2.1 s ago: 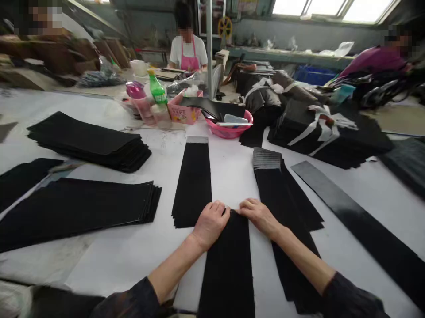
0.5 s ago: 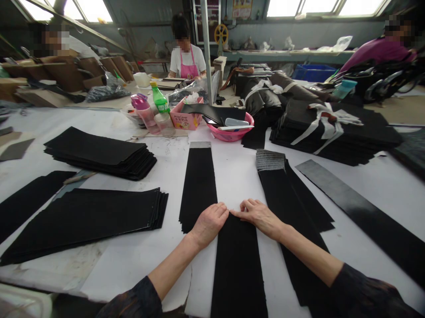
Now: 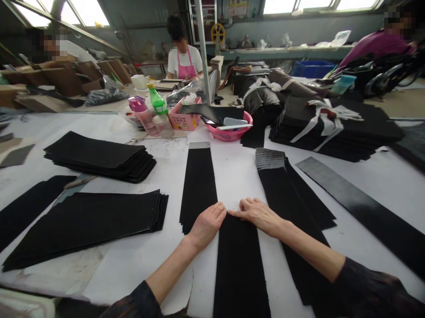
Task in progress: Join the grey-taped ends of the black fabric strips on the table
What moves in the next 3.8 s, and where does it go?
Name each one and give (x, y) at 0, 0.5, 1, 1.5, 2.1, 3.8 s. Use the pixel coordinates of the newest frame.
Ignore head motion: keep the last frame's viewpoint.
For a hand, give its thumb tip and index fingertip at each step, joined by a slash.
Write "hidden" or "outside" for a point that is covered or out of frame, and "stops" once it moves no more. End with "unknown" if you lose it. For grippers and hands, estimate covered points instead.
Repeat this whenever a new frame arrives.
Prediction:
black fabric strip with folded end: (240, 265) (242, 266) (242, 269) (243, 271) (244, 281) (177, 208)
left hand: (221, 216)/(227, 210) (221, 219)/(227, 211) (218, 219)/(225, 216) (215, 215)/(215, 206) (220, 224)/(223, 225) (97, 241)/(109, 236)
right hand: (242, 215)/(228, 211) (248, 216)/(238, 212) (250, 215)/(251, 214) (245, 218)/(249, 220) (246, 224)/(246, 220) (241, 166)/(234, 160)

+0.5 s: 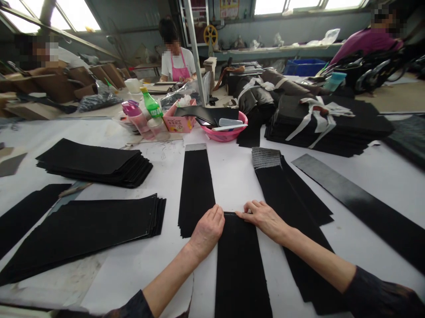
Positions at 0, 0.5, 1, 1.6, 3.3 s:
black fabric strip with folded end: (242, 266) (242, 270) (243, 271) (243, 282) (172, 213)
left hand: (219, 220)/(225, 212) (217, 221)/(223, 217) (212, 216)/(213, 208) (217, 226)/(220, 226) (91, 250)/(104, 244)
right hand: (247, 216)/(236, 213) (248, 215)/(249, 213) (243, 218)/(247, 220) (243, 224)/(244, 220) (233, 167)/(227, 162)

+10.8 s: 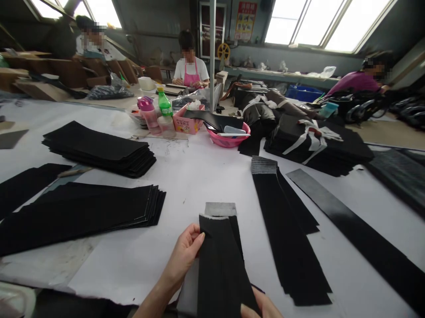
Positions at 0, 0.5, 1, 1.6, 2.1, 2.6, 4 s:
black fabric strip with grey-taped end: (222, 274) (223, 261) (220, 271) (224, 260) (225, 255) (222, 255) (222, 253)
left hand: (207, 233)/(207, 236) (206, 224)/(206, 220) (215, 242)/(215, 231) (212, 227)/(209, 224) (214, 222)/(211, 225) (208, 216)/(205, 227) (206, 216)/(204, 225)

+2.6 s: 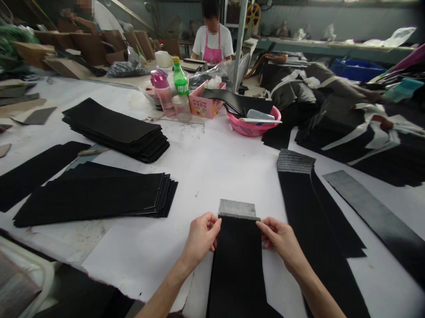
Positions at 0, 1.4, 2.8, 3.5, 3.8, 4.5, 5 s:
right hand: (258, 222)/(261, 232) (255, 218)/(259, 229) (255, 220)/(258, 226) stops

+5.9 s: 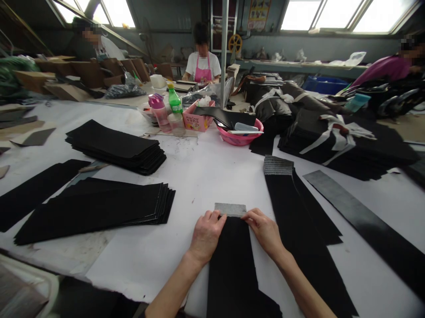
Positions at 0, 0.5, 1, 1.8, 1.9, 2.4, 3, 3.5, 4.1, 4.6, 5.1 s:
left hand: (220, 224)/(227, 216) (217, 224)/(227, 217) (220, 218)/(223, 215) (221, 218)/(220, 209) (221, 218)/(220, 208) (221, 219)/(222, 216) (220, 220)/(223, 219) (221, 220)/(220, 213) (221, 219)/(221, 208) (223, 217)/(229, 214) (225, 217)/(231, 215)
right hand: (247, 218)/(244, 221) (237, 216)/(235, 214) (235, 216)/(234, 214) (235, 219)/(234, 216) (235, 218)/(234, 216) (235, 218)/(234, 217) (235, 220)/(231, 215) (234, 217)/(229, 214) (235, 218)/(230, 218) stops

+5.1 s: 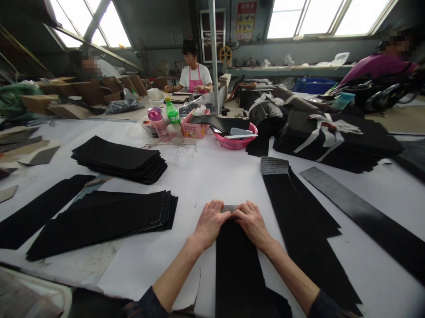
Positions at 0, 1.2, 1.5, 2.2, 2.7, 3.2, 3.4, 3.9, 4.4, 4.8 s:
left hand: (227, 218)/(232, 216) (225, 223)/(225, 216) (225, 222)/(223, 219) (225, 222)/(223, 217) (225, 219)/(224, 213) (221, 216)/(224, 216) (221, 217)/(225, 216) (222, 220)/(226, 217) (224, 222)/(230, 217) (224, 222)/(230, 217)

